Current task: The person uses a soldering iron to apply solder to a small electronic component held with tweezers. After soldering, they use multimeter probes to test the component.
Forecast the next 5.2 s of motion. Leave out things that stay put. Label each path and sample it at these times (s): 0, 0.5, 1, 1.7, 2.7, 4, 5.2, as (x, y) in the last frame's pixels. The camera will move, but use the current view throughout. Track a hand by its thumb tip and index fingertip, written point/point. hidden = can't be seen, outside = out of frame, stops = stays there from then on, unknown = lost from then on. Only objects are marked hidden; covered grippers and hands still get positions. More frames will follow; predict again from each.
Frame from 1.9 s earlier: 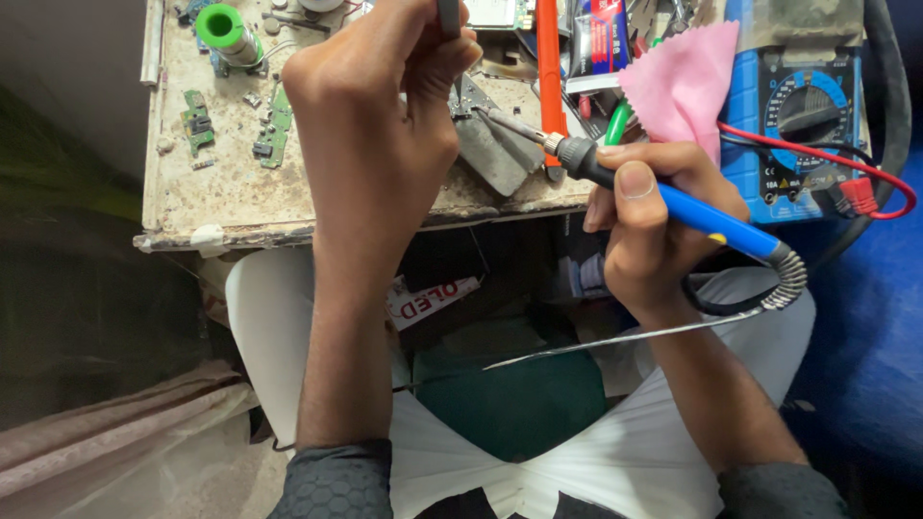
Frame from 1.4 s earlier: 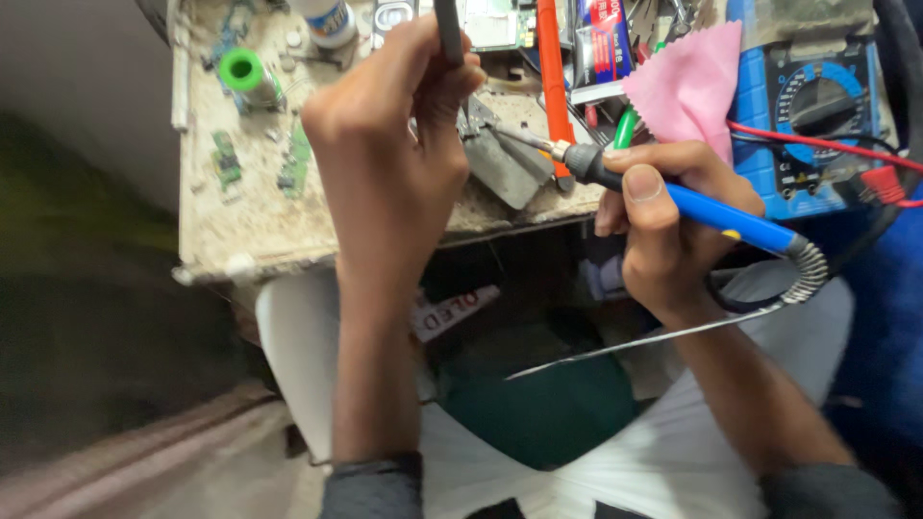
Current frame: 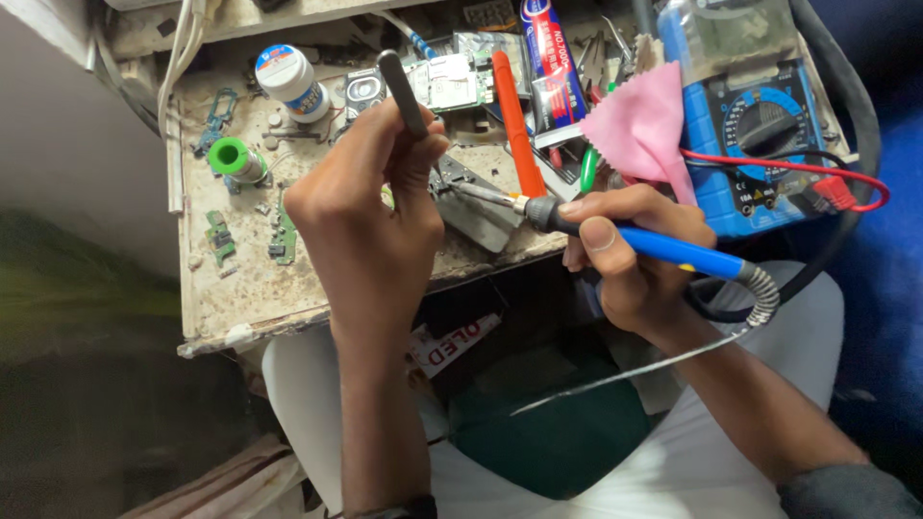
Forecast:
left hand: (433, 129)/(421, 121) (432, 135)/(419, 122) (433, 139)/(420, 129) (433, 139)/(420, 128) (427, 136)/(412, 138) stops

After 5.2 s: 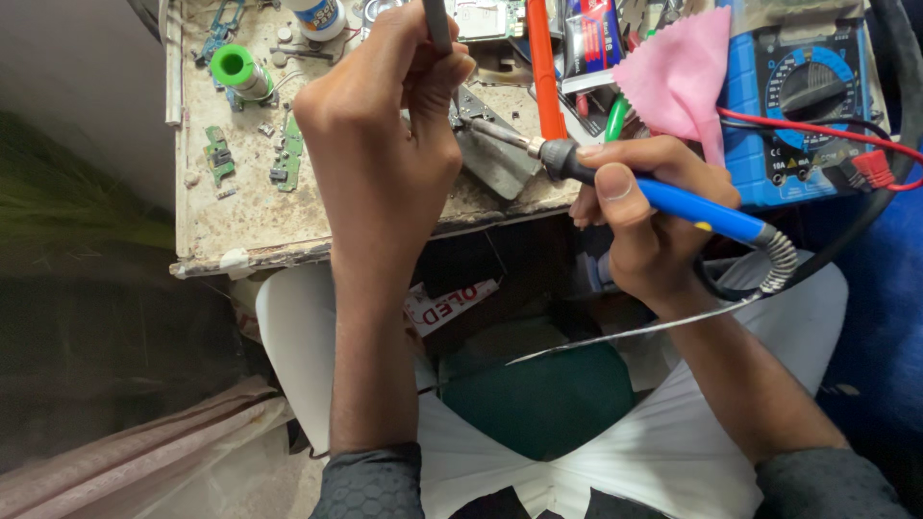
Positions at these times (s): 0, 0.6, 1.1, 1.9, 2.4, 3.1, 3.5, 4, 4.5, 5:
blue soldering iron: (652, 193) (656, 193) (657, 191) (656, 194) (661, 196) (663, 194) (665, 188) stops
right hand: (613, 168)/(596, 165) (613, 171)/(597, 168) (613, 167)/(599, 167) (619, 169)/(604, 170) (621, 169)/(607, 169) (622, 162)/(607, 163) (622, 162)/(607, 163) (625, 163)/(608, 165) stops

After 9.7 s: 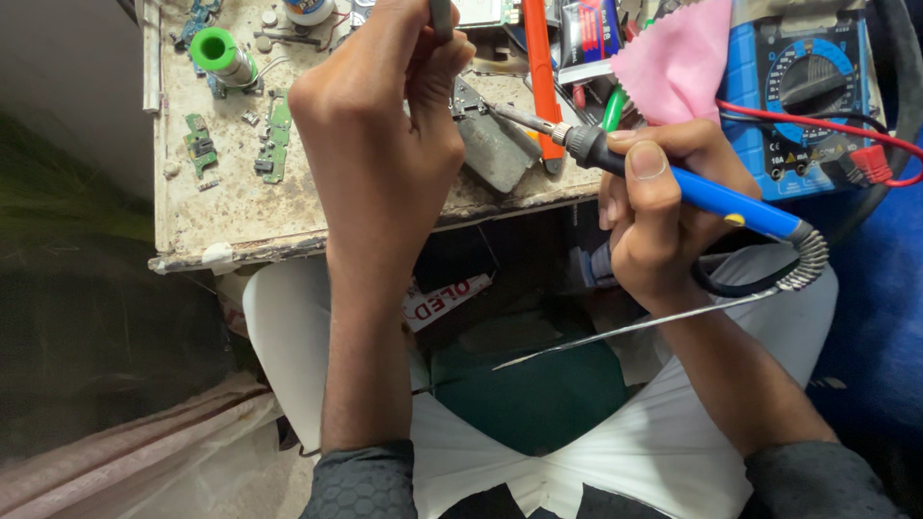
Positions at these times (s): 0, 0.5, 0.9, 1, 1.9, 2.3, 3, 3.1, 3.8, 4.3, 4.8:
blue soldering iron: (684, 185) (680, 186) (675, 187) (677, 182) (669, 186) (657, 188) (644, 185) (637, 191) (654, 190) (648, 210) (670, 208)
left hand: (468, 27)/(442, 25) (468, 22)/(442, 27) (467, 24)/(442, 30) (468, 22)/(442, 30) (459, 41)/(439, 46) (450, 57)/(435, 55) (447, 60)/(437, 59) (451, 56)/(438, 60) (452, 49)/(429, 73) (459, 55)/(435, 70) (472, 42)/(440, 67)
right hand: (643, 152)/(624, 165) (644, 154)/(622, 165) (641, 150)/(621, 162) (638, 150)/(619, 160) (630, 157)/(615, 156) (621, 163)/(613, 163) (610, 155)/(603, 165) (609, 159)/(602, 164) (618, 162)/(609, 163) (614, 177)/(600, 179) (631, 178)/(615, 171)

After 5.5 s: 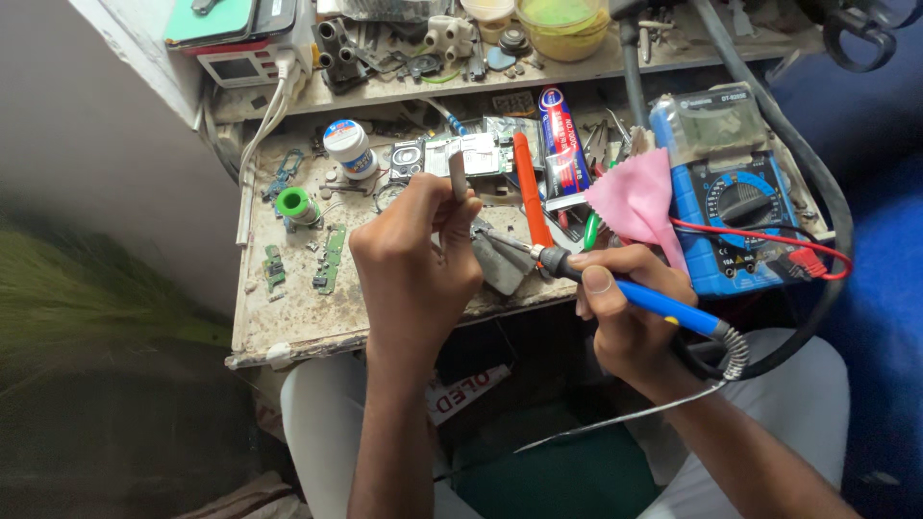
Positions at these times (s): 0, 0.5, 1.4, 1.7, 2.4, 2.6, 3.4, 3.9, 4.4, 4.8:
blue soldering iron: (630, 293) (624, 298) (603, 301) (613, 297) (616, 298) (612, 302) stops
right hand: (594, 269)/(583, 266) (587, 277)/(580, 270) (565, 281)/(568, 266) (577, 272)/(582, 264) (584, 269)/(586, 265) (578, 277)/(582, 272) (575, 275)/(580, 272) stops

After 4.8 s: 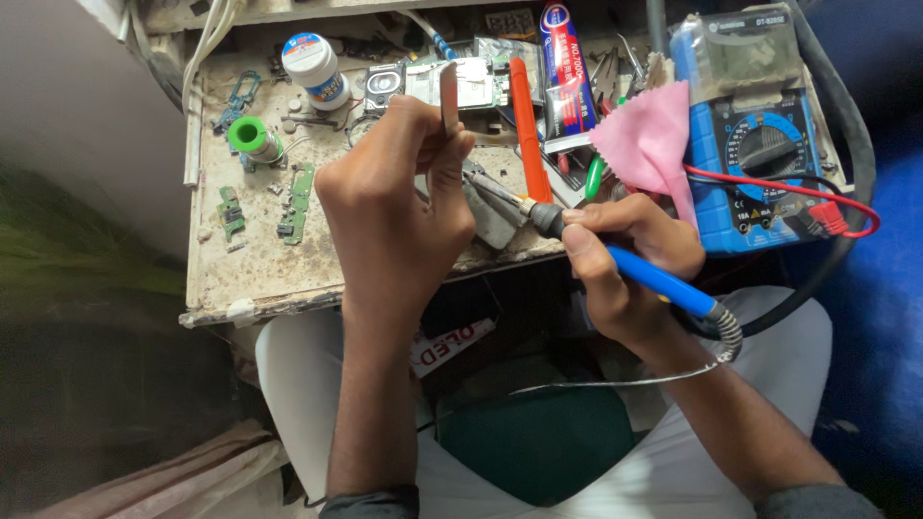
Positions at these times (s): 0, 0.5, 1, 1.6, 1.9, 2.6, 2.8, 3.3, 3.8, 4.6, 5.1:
blue soldering iron: (617, 258) (617, 257) (617, 256) (615, 265) (613, 263) (609, 266) (613, 268) (615, 267) (600, 325) hidden hidden
metal tweezers: (450, 118) (447, 118) (447, 118) (450, 122) (449, 120) (448, 121) (445, 117) (445, 118) (355, 82) (376, 170) hidden
left hand: (466, 127)/(440, 149) (464, 125)/(438, 144) (464, 124)/(438, 145) (467, 130)/(438, 149) (467, 131)/(438, 148) (464, 132)/(434, 151) (465, 130)/(432, 147) (465, 130)/(435, 146) (403, 92)/(378, 89) (412, 157)/(398, 162) unknown
right hand: (576, 227)/(581, 227) (576, 224)/(580, 222) (577, 226)/(583, 225) (575, 234)/(578, 228) (575, 233)/(578, 227) (570, 237)/(575, 230) (573, 233)/(578, 230) (576, 235)/(580, 230) (562, 313)/(569, 289) (578, 362)/(581, 358) (574, 349)/(572, 343)

